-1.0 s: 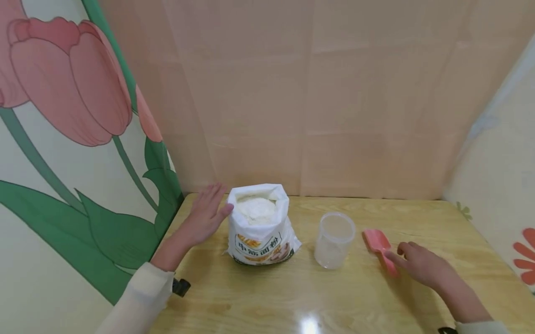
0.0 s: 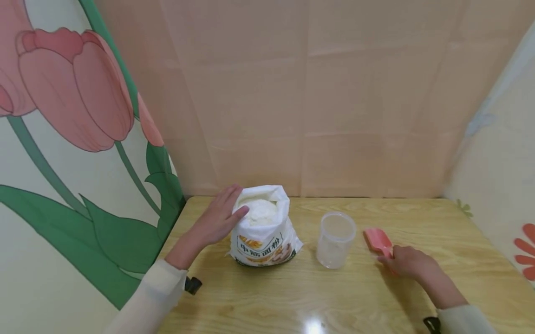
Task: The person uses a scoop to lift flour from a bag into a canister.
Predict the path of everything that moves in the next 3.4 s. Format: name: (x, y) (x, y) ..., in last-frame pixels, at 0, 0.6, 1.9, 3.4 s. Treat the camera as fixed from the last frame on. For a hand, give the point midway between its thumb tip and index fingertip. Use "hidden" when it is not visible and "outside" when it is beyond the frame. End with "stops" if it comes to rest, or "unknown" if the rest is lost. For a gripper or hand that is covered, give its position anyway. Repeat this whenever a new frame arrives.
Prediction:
pink plastic scoop: (381, 244) (379, 244) (384, 211) (315, 180)
right hand: (396, 261) (397, 259) (405, 217) (339, 182)

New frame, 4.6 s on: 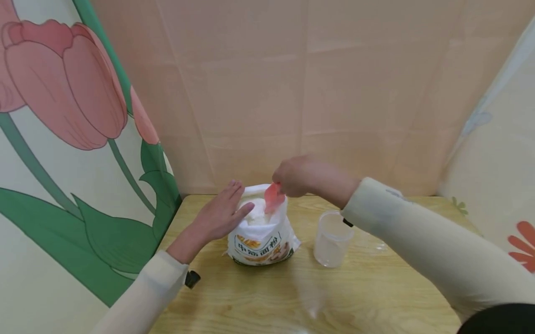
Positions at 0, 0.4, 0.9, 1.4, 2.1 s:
pink plastic scoop: (275, 196) (273, 197) (266, 202) stops
right hand: (293, 193) (289, 195) (279, 201) (275, 204) (284, 198)

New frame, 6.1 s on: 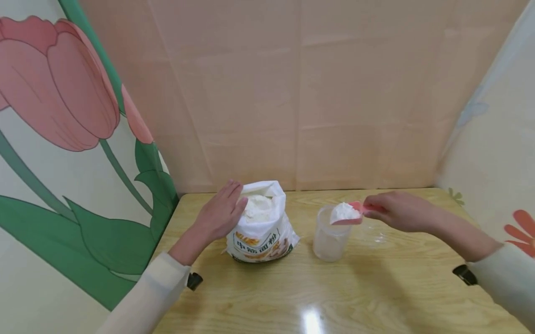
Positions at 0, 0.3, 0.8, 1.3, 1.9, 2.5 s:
pink plastic scoop: (351, 213) (350, 212) (349, 211) (348, 209) (348, 211) (343, 200)
right hand: (375, 217) (374, 215) (371, 211) (369, 209) (369, 209) (364, 198)

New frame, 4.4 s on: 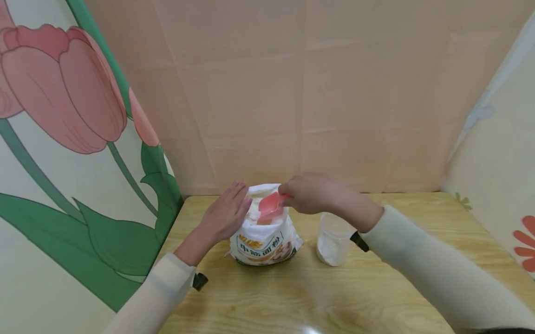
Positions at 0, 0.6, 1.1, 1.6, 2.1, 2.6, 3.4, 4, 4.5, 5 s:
pink plastic scoop: (273, 204) (259, 208) (253, 208) (253, 207) (256, 207) (261, 203) (283, 192) (303, 193) (328, 198) (349, 205)
right hand: (296, 205) (277, 208) (265, 210) (268, 209) (274, 207) (280, 203) (304, 196) (327, 197) (352, 204) (374, 213)

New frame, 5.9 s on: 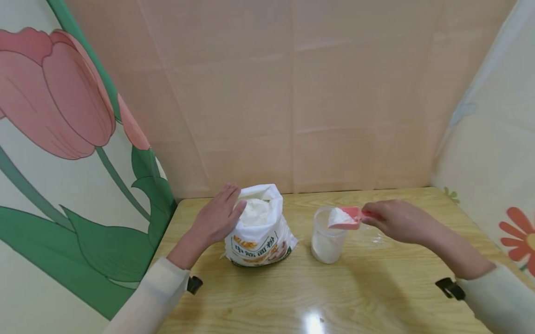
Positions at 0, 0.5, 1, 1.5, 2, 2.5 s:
pink plastic scoop: (349, 218) (348, 217) (347, 216) (345, 216) (342, 214) (343, 209)
right hand: (373, 223) (372, 221) (370, 218) (366, 215) (361, 213) (362, 208)

